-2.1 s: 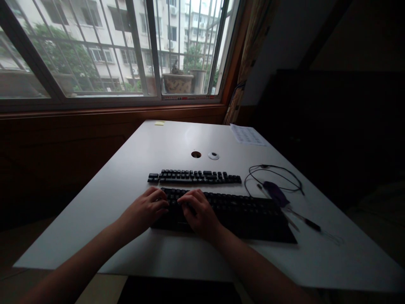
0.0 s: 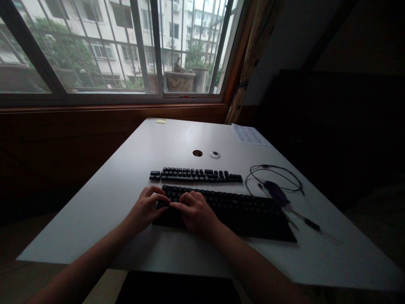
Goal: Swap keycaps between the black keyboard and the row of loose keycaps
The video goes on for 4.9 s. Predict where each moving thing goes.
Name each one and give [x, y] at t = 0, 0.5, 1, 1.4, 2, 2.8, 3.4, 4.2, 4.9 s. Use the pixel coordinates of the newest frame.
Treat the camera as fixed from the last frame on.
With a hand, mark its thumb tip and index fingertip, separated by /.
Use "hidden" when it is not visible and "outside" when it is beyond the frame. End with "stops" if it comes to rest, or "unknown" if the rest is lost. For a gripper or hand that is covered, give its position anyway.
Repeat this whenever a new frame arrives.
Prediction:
left hand: [167, 205]/[168, 202] [166, 206]/[168, 203] [166, 206]/[168, 203] [166, 206]/[167, 203] [166, 207]/[168, 204] [159, 200]/[160, 194] [160, 202]/[161, 194] stops
right hand: [182, 210]/[170, 205] [188, 201]/[178, 195] [188, 203]/[177, 198] [187, 202]/[177, 198] [186, 204]/[177, 200] [173, 232]/[166, 211] [174, 230]/[168, 211] [179, 227]/[166, 214] [180, 229]/[166, 212]

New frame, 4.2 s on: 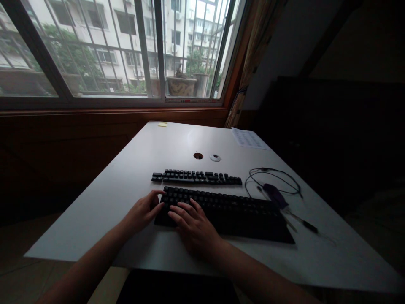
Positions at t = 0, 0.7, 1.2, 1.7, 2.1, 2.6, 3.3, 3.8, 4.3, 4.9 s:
small black keycap: [166, 171] [166, 171] [166, 171] [166, 171] [166, 171] [166, 170] [160, 168] [160, 176] [160, 178] [161, 180]
left hand: [163, 203]/[165, 195] [161, 201]/[165, 195] [161, 201]/[165, 194] [158, 175]/[159, 174] [166, 169]/[166, 169] [167, 171]/[166, 170] [161, 170]/[159, 169] [159, 181]/[160, 177] stops

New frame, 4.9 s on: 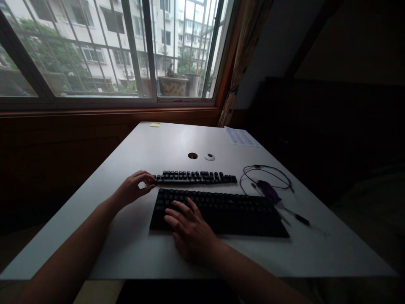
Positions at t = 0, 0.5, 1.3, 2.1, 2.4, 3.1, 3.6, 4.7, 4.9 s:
small black keycap: [155, 182] [158, 186] hidden hidden [158, 189] [157, 190] hidden [173, 200] [172, 200]
left hand: [154, 185]/[155, 182] [158, 188]/[159, 185] [171, 210]/[173, 208] [167, 205]/[173, 203] [150, 191]/[157, 192] [151, 192]/[157, 193] [170, 212]/[173, 207] [168, 203]/[170, 197] [168, 203]/[170, 197]
right hand: [177, 236]/[164, 220] [185, 223]/[177, 215] [199, 205]/[193, 202] [195, 211]/[189, 211] [192, 213]/[185, 213] [177, 224]/[175, 211] [180, 224]/[174, 215] [193, 211]/[186, 208] [193, 211]/[185, 208]

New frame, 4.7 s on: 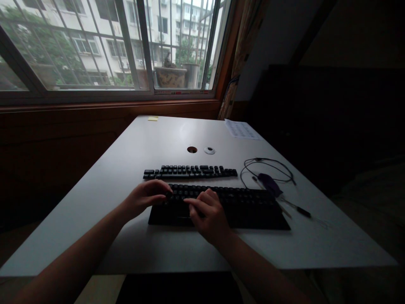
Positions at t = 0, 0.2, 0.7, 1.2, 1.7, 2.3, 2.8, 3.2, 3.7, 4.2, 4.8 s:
left hand: [166, 198]/[168, 192] [166, 198]/[168, 192] [166, 196]/[168, 190] [166, 195]/[169, 188] [172, 205]/[174, 201] [171, 207]/[175, 199] [158, 188]/[163, 184] stops
right hand: [192, 205]/[185, 203] [192, 205]/[184, 202] [191, 206]/[184, 203] [191, 207]/[184, 204] [192, 205]/[184, 203] [190, 206]/[183, 206] [174, 230]/[172, 203] [175, 227]/[173, 205] [177, 225]/[169, 209] [179, 224]/[173, 204] [178, 226]/[172, 210]

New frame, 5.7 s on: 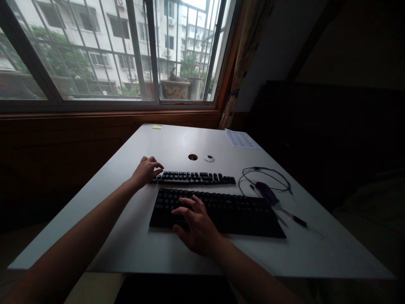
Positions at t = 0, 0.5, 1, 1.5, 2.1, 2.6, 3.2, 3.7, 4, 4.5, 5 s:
small black keycap: [164, 173] [164, 173] [164, 172] [163, 169] [175, 179] [175, 182] [177, 187] [178, 187] [178, 188] [184, 194] [186, 197]
left hand: [163, 170]/[163, 170] [167, 172]/[165, 171] [164, 170]/[163, 170] [165, 169]/[162, 169] [172, 185]/[172, 179] [173, 188]/[174, 186] [176, 195]/[179, 185] [175, 193]/[180, 186] [175, 193]/[179, 186] [180, 202]/[185, 194] [184, 205]/[189, 193]
right hand: [177, 228]/[173, 212] [180, 226]/[176, 209] [188, 215]/[184, 204] [198, 207]/[195, 200] [198, 206]/[195, 199] [197, 207]/[194, 202] [196, 206]/[192, 202] [196, 205]/[191, 204] [195, 205]/[192, 204] [190, 204]/[189, 203] [190, 204]/[189, 204]

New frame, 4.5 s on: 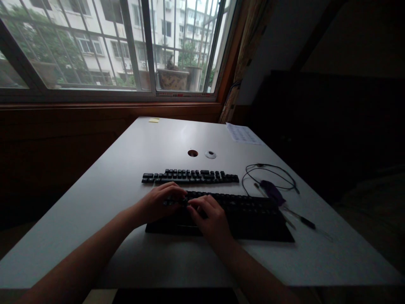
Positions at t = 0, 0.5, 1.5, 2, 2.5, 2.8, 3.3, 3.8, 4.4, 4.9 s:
small black keycap: [185, 199] [187, 202] [188, 202] [189, 202] [191, 201] [190, 200] [188, 203] stops
left hand: [179, 204]/[185, 196] [183, 207]/[189, 195] [184, 209]/[188, 194] [186, 208]/[189, 193] [186, 205]/[189, 201] [184, 205]/[187, 199] [185, 208]/[184, 201] [183, 207]/[184, 199] [185, 209]/[188, 205] [185, 209]/[187, 201]

